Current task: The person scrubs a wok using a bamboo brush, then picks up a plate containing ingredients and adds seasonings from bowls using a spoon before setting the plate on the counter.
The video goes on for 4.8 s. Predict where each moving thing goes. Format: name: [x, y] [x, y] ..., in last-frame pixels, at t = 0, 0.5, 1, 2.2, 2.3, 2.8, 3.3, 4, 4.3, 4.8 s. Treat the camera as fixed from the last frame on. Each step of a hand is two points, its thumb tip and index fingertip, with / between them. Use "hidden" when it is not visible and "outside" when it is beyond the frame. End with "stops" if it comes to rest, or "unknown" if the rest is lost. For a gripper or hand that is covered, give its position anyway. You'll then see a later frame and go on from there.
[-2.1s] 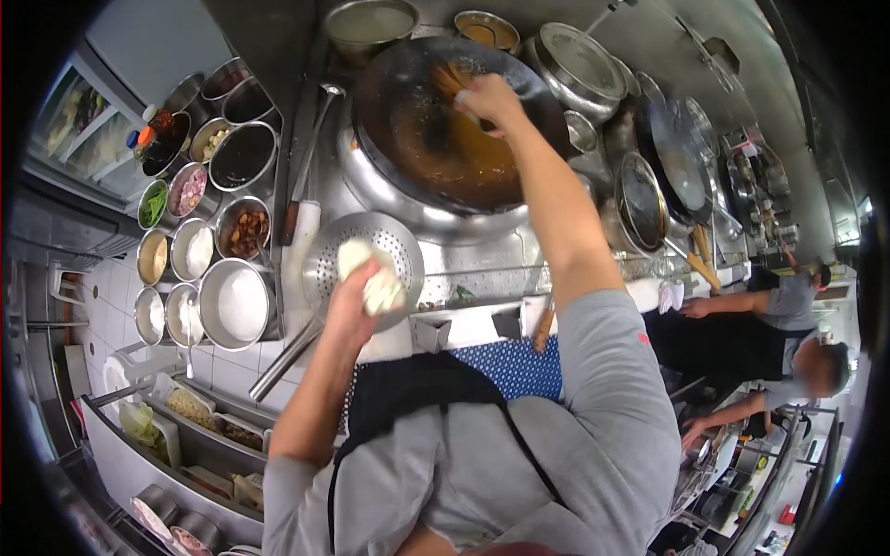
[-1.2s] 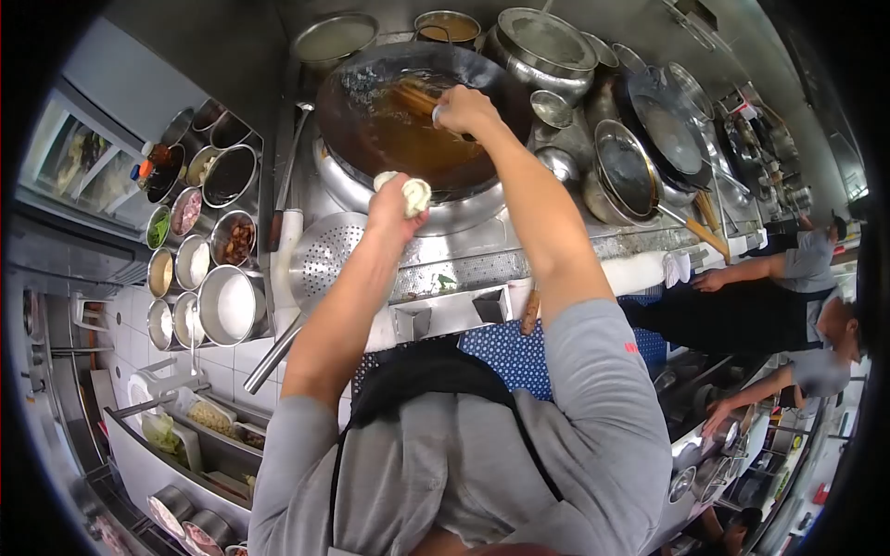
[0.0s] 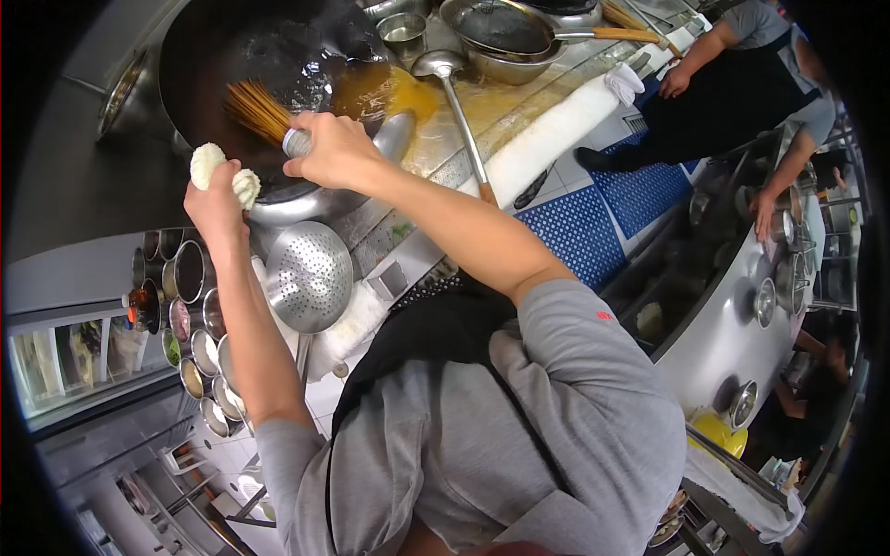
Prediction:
bamboo wok brush: [267, 117] [279, 195] [444, 157] [449, 178] stops
large black wok: [271, 86] [257, 133] [291, 121] stops
folded white cloth: [227, 175] [284, 270] [274, 220] [477, 316] [477, 325] [476, 328] [468, 335] [340, 270] [318, 189] [323, 177]
left hand: [229, 160]/[227, 163] [294, 257]/[278, 258] [260, 205]/[271, 202] [487, 316]/[484, 315] [497, 325]/[489, 317] [496, 331]/[488, 315] [478, 341]/[465, 327] [355, 271]/[343, 251] [335, 190]/[313, 182] [341, 173]/[321, 165]
right hand: [293, 169]/[302, 126] [326, 245]/[319, 194] [454, 218]/[459, 184] [569, 328]/[567, 323] [568, 323]/[565, 318] [577, 340]/[577, 347] [564, 344]/[568, 349] [504, 258]/[500, 262] [493, 204]/[477, 213] [487, 198]/[470, 201]

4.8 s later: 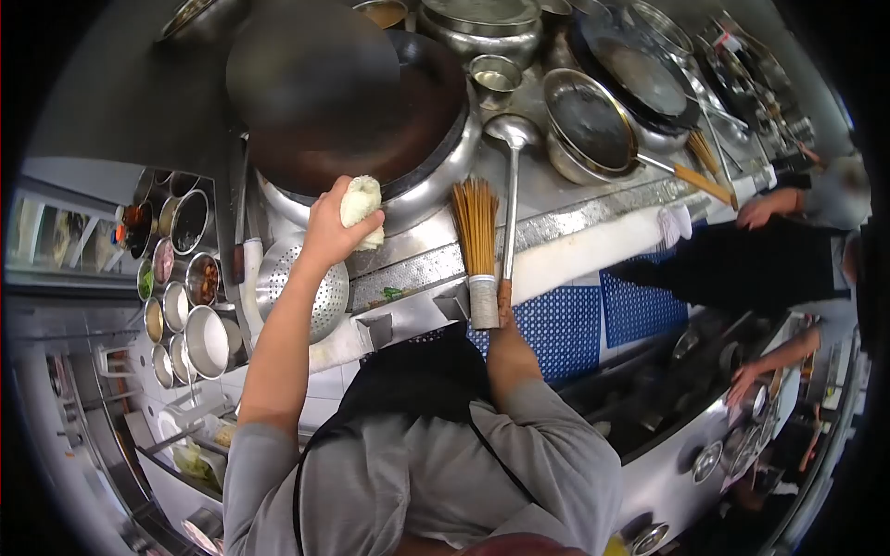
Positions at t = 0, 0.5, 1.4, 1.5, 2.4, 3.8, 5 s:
bamboo wok brush: [478, 250] [478, 250] [478, 250] [478, 250] [478, 250] [478, 250] [497, 214]
folded white cloth: [362, 208] [364, 216] [371, 209] [371, 210] [373, 210] [373, 210] [388, 223]
steel ladle with wooden handle: [510, 215] [510, 215] [500, 19] outside [486, 11] [535, 243] [427, 163]
left hand: [382, 216]/[365, 193] [379, 228]/[365, 198] [384, 227]/[369, 197] [385, 228]/[367, 198] [384, 227]/[368, 197] [390, 217]/[375, 187] [391, 242]/[377, 209]
right hand: [502, 273]/[485, 267] [529, 312]/[512, 317] [468, 80]/[474, 82] [468, 40]/[471, 41] [480, 2]/[488, 7] [523, 317]/[534, 289] [489, 286]/[514, 238]

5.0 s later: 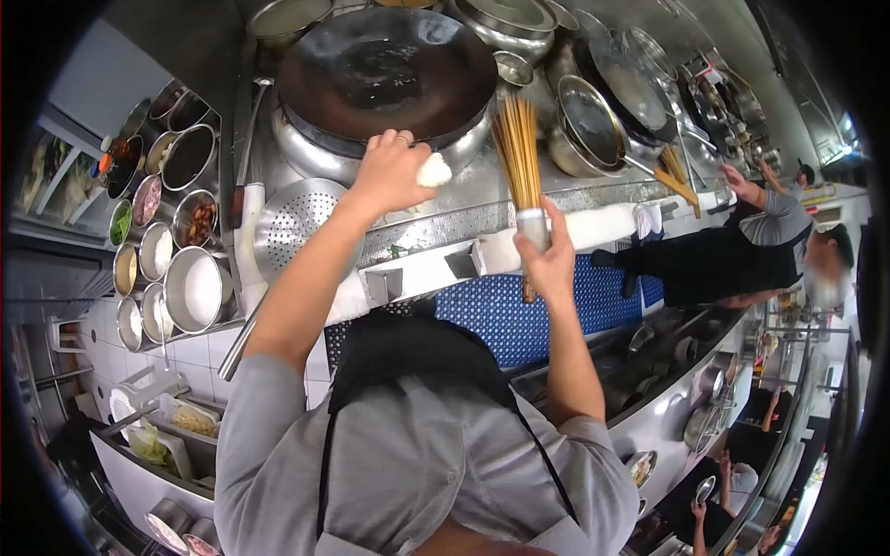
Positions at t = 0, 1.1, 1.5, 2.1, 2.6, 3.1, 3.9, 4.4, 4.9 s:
bamboo wok brush: [524, 181] [352, 70] [342, 54] [391, 122] [368, 85] [362, 60] [392, 86] [421, 116] [341, 87]
folded white cloth: [432, 171] [420, 176] [326, 231] [301, 277] [306, 278] [288, 284] [272, 311] [391, 153] [378, 153]
left hand: [433, 189]/[423, 158] [428, 190]/[418, 157] [340, 227]/[330, 211] [307, 271]/[308, 253] [308, 272]/[308, 255] [289, 277]/[293, 259] [271, 299]/[273, 281] [375, 127]/[398, 138] [374, 133]/[381, 137]
right hand: [521, 236]/[544, 198] [373, 83]/[369, 71] [352, 67]/[357, 60] [428, 124]/[408, 107] [389, 104]/[389, 84] [369, 79]/[376, 63] [421, 99]/[415, 84] [462, 124]/[451, 110] [372, 99]/[365, 81]

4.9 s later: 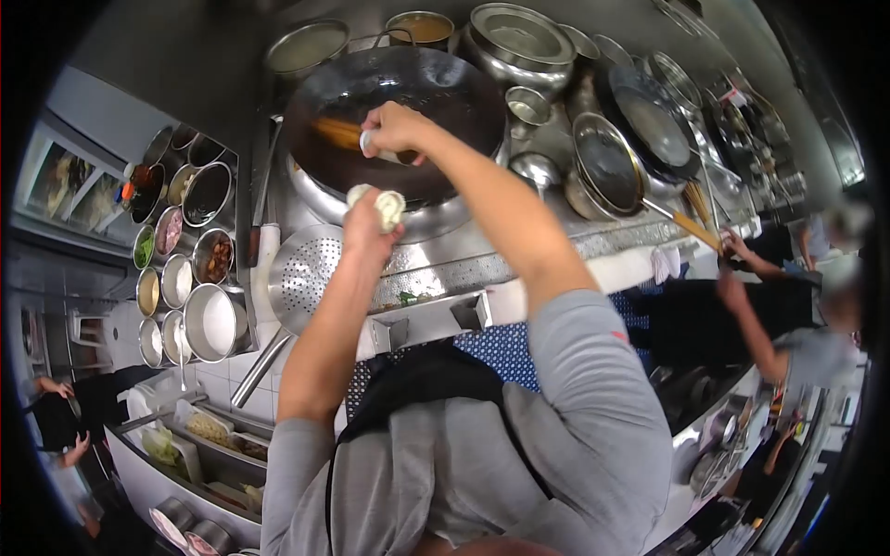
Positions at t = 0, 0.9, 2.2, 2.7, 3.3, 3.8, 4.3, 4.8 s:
bamboo wok brush: [348, 136] [420, 163] [516, 245] [510, 183] [338, 112] [327, 113] [371, 127] [435, 107]
large black wok: [396, 125] [421, 86] [394, 106] [391, 118] stops
folded white cloth: [381, 207] [342, 171] [378, 204] [381, 219] [408, 213] [413, 213] stops
left hand: [376, 187]/[385, 190] [363, 160]/[346, 153] [379, 188]/[382, 188] [386, 203]/[389, 205] [418, 228]/[401, 202] [421, 227]/[404, 200] stops
right hand: [371, 155]/[368, 133] [429, 249]/[449, 199] [501, 314]/[523, 286] [512, 264]/[529, 218] [351, 144]/[357, 114] [341, 148]/[346, 123] [398, 148]/[394, 118] [455, 129]/[447, 106]

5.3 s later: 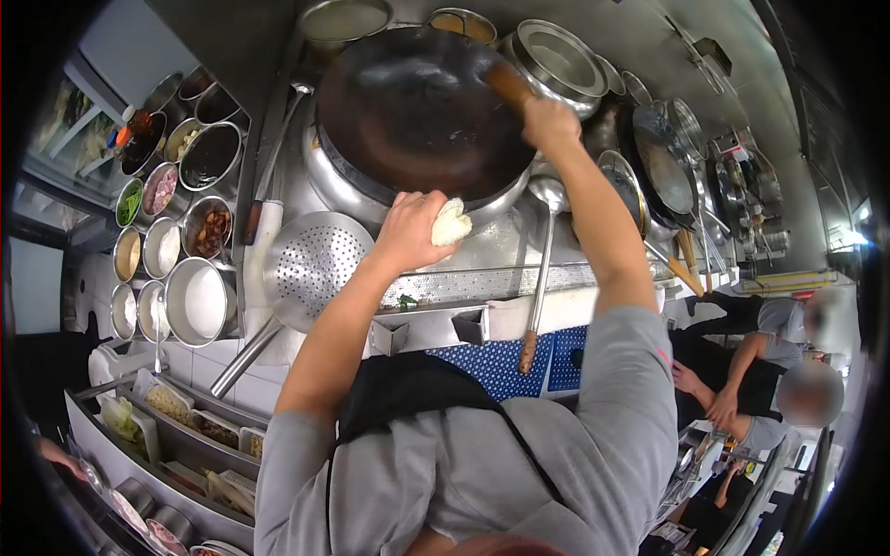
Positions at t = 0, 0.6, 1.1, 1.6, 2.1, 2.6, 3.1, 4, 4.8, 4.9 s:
bamboo wok brush: [512, 90] [548, 59] [592, 68] [493, 167] [537, 237] [519, 271] stops
folded white cloth: [451, 222] [449, 221] [446, 219] [454, 214] [453, 221] [450, 259] [446, 329] [433, 328] stops
beige rag: hidden hidden hidden hidden hidden hidden [414, 357] [417, 381] [417, 346] [417, 346]
left hand: [454, 240]/[444, 210] [457, 239]/[445, 210] [461, 238]/[448, 212] [463, 235]/[449, 205] [463, 237]/[447, 206] [467, 285]/[453, 249] [437, 348]/[458, 310] [436, 385]/[448, 399] [426, 531]/[451, 528] [408, 549]/[445, 546]
right hand: [526, 130]/[530, 105] [544, 102]/[555, 94] [584, 111]/[603, 92] [543, 181]/[542, 163] [524, 283]/[539, 280] [441, 357]/[449, 349] [419, 391]/[429, 387] [407, 450]/[405, 447] [426, 445]/[429, 446] [419, 452]/[423, 451]

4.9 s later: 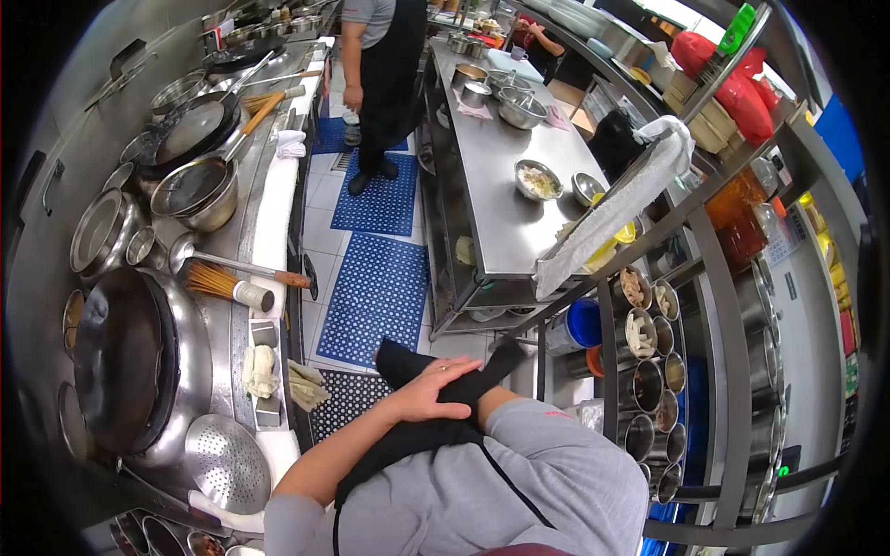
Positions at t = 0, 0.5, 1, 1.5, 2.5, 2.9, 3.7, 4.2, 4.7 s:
left hand: [470, 413]/[479, 367] [444, 382]/[450, 381] [457, 393]/[468, 382] [345, 352]/[353, 353] [380, 375]/[385, 358] [396, 379]/[397, 370] [341, 359]/[335, 360] [423, 322]/[419, 325] [372, 319]/[367, 319]
right hand: [422, 379]/[426, 374] [455, 402]/[455, 395] [449, 390]/[446, 379] [403, 370]/[390, 359] [399, 354]/[400, 348] [399, 386]/[388, 361] [466, 257]/[465, 243] [456, 266]/[457, 259] [456, 271]/[460, 266]

